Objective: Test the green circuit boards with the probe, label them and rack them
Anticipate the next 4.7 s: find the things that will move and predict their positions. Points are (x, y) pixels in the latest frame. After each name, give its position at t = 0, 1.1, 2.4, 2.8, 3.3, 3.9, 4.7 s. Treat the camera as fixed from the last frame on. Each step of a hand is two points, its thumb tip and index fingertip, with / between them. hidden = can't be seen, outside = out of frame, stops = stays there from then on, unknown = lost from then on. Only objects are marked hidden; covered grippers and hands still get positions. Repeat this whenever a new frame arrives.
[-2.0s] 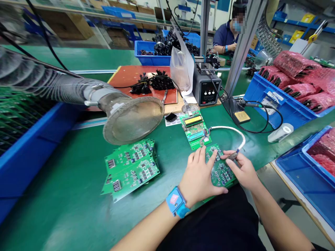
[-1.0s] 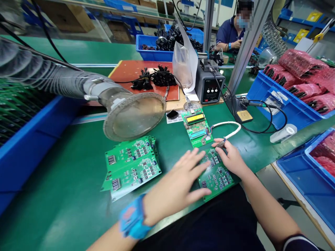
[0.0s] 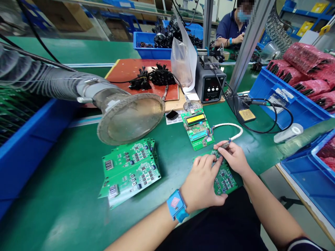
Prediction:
left hand: (225, 197)/(222, 162) (226, 197)/(225, 161) (224, 197)/(229, 176) (225, 197)/(231, 176) (219, 183)/(219, 169) (208, 167)/(203, 153) (208, 168)/(203, 154)
right hand: (219, 149)/(217, 147) (218, 148)/(216, 147) (219, 148)/(217, 147) (219, 148)/(216, 147) (219, 149)/(216, 148) (223, 148)/(221, 140) (219, 150)/(215, 145)

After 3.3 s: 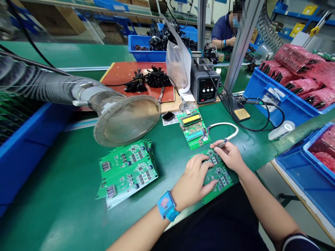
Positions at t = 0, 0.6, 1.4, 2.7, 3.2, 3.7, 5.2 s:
test probe with white cable: (221, 144) (225, 142) (219, 144) (218, 145) (218, 145) (218, 145) (231, 162)
left hand: (215, 181)/(215, 168) (204, 165)/(199, 152) stops
right hand: (215, 148)/(212, 147) (219, 147)/(216, 139) (215, 149)/(211, 144) (213, 148)/(210, 146) (213, 148)/(211, 146) (213, 148)/(211, 146) (225, 166)/(221, 161)

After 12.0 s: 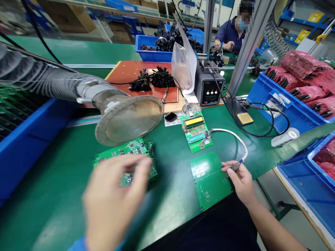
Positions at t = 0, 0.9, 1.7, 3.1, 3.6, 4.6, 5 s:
test probe with white cable: (236, 166) (240, 161) (235, 157) (230, 147) (227, 147) stops
green circuit board: (211, 179) (221, 176) (214, 174) (218, 176) stops
left hand: (170, 167)/(170, 162) (206, 169)/(202, 165) (195, 156)/(201, 154) (214, 181)/(216, 165) (217, 191)/(214, 160) (213, 190)/(217, 168) (211, 190)/(221, 173)
right hand: (229, 169)/(225, 167) (236, 163)/(233, 160) (229, 159)/(225, 158) (224, 149)/(223, 141) (222, 152)/(220, 143) (221, 151)/(218, 146) (221, 151)/(218, 147)

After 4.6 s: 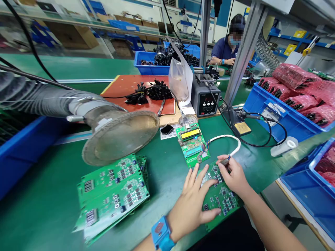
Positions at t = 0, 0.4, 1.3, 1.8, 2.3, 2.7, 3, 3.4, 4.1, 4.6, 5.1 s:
test probe with white cable: (225, 162) (226, 161) (225, 161) (240, 171) (241, 181) (238, 184) stops
left hand: (214, 211)/(217, 184) (212, 210)/(221, 189) (214, 209)/(230, 211) (212, 197)/(207, 168) (210, 192)/(206, 168) (210, 193)/(206, 167) (209, 191)/(207, 167) (209, 192)/(207, 167) (205, 188)/(202, 169) stops
right hand: (220, 165)/(218, 159) (220, 165)/(218, 160) (220, 165)/(217, 160) (232, 173)/(230, 165) (233, 184)/(231, 175) (231, 188)/(227, 179) (232, 186)/(229, 180) (232, 188)/(228, 183) stops

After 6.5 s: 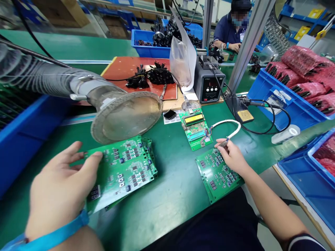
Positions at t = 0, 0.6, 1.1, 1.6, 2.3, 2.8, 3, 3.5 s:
test probe with white cable: (224, 144) (225, 144) (225, 144) (225, 145) (226, 145) (236, 154) (238, 159) (236, 162)
left hand: (98, 154)/(76, 144) (94, 153)/(85, 144) (218, 179)/(220, 178) (228, 186)/(228, 185) (220, 189)/(220, 162) stops
right hand: (219, 147)/(216, 143) (220, 147)/(217, 144) (220, 147)/(217, 144) (220, 148)/(217, 145) (220, 149)/(218, 145) (229, 156)/(227, 151) (232, 163)/(229, 157) (230, 165)/(226, 160)

